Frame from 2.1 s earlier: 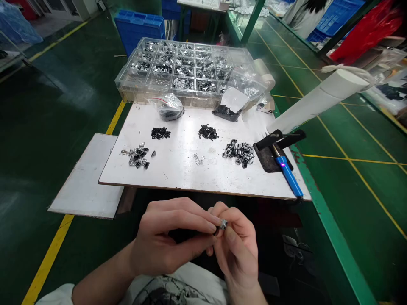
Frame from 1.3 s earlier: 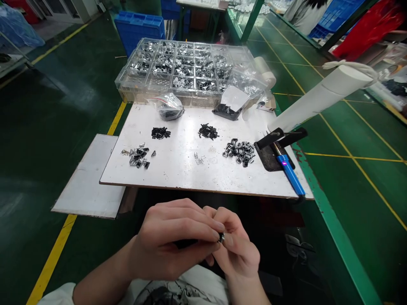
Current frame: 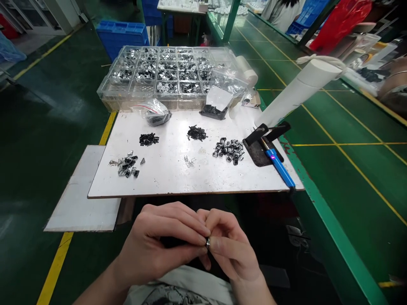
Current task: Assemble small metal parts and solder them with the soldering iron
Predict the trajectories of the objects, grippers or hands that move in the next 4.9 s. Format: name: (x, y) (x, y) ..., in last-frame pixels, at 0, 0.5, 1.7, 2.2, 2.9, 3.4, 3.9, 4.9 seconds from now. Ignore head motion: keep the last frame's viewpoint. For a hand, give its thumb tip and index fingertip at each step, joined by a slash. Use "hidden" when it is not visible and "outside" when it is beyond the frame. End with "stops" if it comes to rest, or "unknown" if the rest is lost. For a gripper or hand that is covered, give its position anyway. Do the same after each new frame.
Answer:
blue-handled soldering iron: (277, 163) (277, 163) (277, 163) (274, 158) (273, 231) (262, 231) (262, 230) (260, 228)
small chrome and black metal housing: (208, 242) (209, 222) (198, 211) (192, 204) (192, 212) stops
left hand: (209, 248)/(217, 247) (201, 228)/(215, 231) (198, 219)/(205, 207) (195, 210)/(192, 197) (195, 222)/(195, 204) stops
right hand: (211, 246)/(208, 239) (209, 225)/(208, 227) (199, 214)/(197, 212) (268, 161)/(275, 156) (276, 237)/(269, 209) (271, 240)/(258, 216) (269, 241)/(257, 216) (269, 238)/(258, 216)

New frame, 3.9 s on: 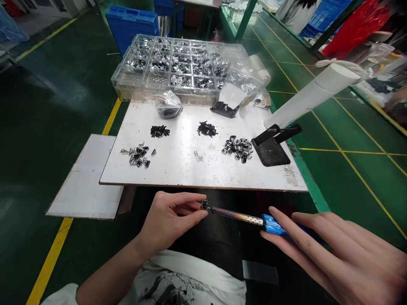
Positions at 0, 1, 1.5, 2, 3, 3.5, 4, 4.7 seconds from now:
blue-handled soldering iron: (272, 225) (270, 222) (268, 222) (266, 222) (265, 222) (264, 224) (322, 184) (292, 159)
small chrome and black metal housing: (204, 205) (203, 203) (201, 202) (201, 203) (201, 196) (202, 193) (199, 191) (209, 169)
left hand: (207, 212)/(208, 197) (205, 210)/(205, 197) (204, 209)/(205, 195) (204, 209)/(205, 197) (203, 202)/(204, 191) (202, 197)/(203, 188) (201, 198)/(201, 187) (212, 173)/(209, 166)
right hand: (278, 235)/(269, 210) (277, 232)/(272, 210) (276, 232)/(271, 211) (276, 236)/(271, 211) (272, 244)/(270, 213) (272, 246)/(269, 217) (313, 192)/(330, 178) (286, 162)/(285, 158)

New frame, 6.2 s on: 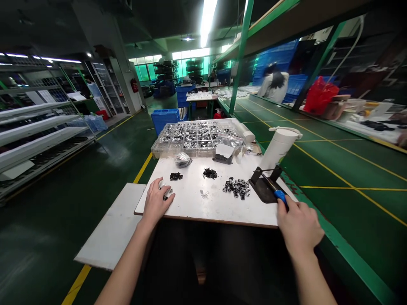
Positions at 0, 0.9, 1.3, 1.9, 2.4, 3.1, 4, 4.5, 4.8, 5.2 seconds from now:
left hand: (172, 193)/(171, 190) (201, 199)/(204, 200) (199, 199)/(202, 200) (201, 201)/(202, 197) (201, 200)/(203, 197) (202, 203)/(202, 197) (200, 201)/(200, 195) stops
right hand: (281, 198)/(286, 196) (240, 185)/(240, 182) (205, 178)/(207, 182) (207, 177)/(205, 180) (210, 192)/(206, 192) (203, 197)/(202, 197) (201, 199)/(200, 197) stops

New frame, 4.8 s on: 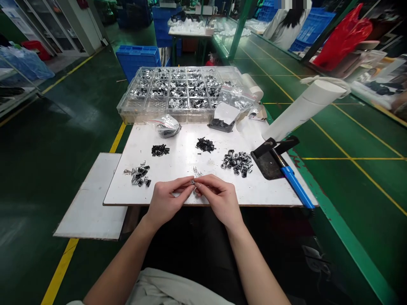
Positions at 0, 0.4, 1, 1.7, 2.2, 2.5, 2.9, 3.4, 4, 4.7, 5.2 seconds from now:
small chrome metal housing: (193, 182) (193, 182) (193, 183) (195, 187) (198, 189) (198, 192) (197, 193) (196, 193) (197, 188) (196, 187) (193, 185)
left hand: (193, 188)/(195, 178) (191, 186)/(195, 179) (191, 186)/(197, 180) (192, 189)/(199, 178) (196, 192)/(201, 186) (195, 193)/(204, 192) (194, 195)/(199, 195) (193, 195)/(198, 197) (195, 190)/(200, 184) (199, 190)/(201, 187) (197, 188)/(199, 182)
right hand: (196, 184)/(193, 181) (195, 184)/(192, 181) (194, 184)/(194, 181) (198, 189)/(194, 188) (199, 195)/(200, 194) (198, 195)/(200, 193) (197, 195)/(198, 193) (198, 196)/(197, 195) (200, 190)/(199, 190) (198, 186)/(198, 187) (204, 161)/(200, 160)

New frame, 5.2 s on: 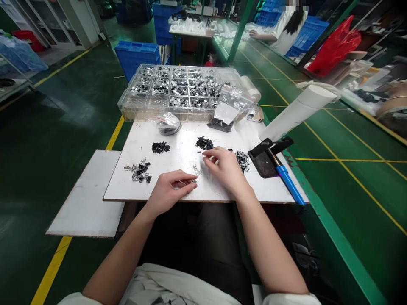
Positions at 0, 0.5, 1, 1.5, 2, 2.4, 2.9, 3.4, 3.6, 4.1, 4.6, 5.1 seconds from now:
tiny black pin: hidden hidden (200, 172) (202, 174) (200, 177) (198, 181) stops
left hand: (198, 185)/(199, 179) (198, 188)/(196, 179) (198, 189)/(197, 180) (195, 184)/(193, 175) (196, 184)/(194, 174) (195, 185)/(193, 171) (197, 186)/(196, 177) (196, 183)/(199, 178) (196, 184)/(199, 178) (195, 185)/(198, 180) (195, 185)/(199, 181) (195, 183)/(196, 178)
right hand: (205, 159)/(200, 158) (203, 153)/(199, 157) (201, 171)/(204, 170) (204, 176)/(202, 175) (202, 180)/(199, 178) (200, 184)/(199, 179) (200, 184)/(197, 181) (197, 182)/(196, 180) (197, 182)/(196, 181) (196, 184)/(195, 184) (196, 184)/(196, 185) (200, 184)/(200, 186)

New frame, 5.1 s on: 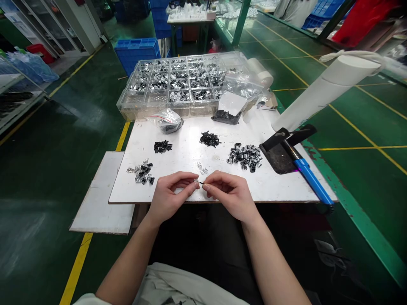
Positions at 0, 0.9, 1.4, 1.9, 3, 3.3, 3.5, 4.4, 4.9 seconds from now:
small chrome metal housing: (196, 180) (200, 182) (201, 185) (202, 188) (200, 181) (200, 181) (200, 181) (205, 182) (207, 186)
left hand: (199, 185)/(200, 178) (199, 186)/(205, 181) (198, 184)/(204, 180) (201, 190)/(205, 184) (202, 188)/(200, 177) (202, 188)/(201, 178) (201, 188)/(200, 177) (197, 184)/(201, 168) (197, 174)/(201, 168)
right hand: (203, 185)/(204, 187) (200, 185)/(202, 184) (200, 182)/(200, 182) (201, 182)/(202, 182) (207, 193)/(199, 184) (206, 193)/(200, 184) (206, 192)/(199, 186) (212, 192)/(205, 186) (212, 194)/(207, 191)

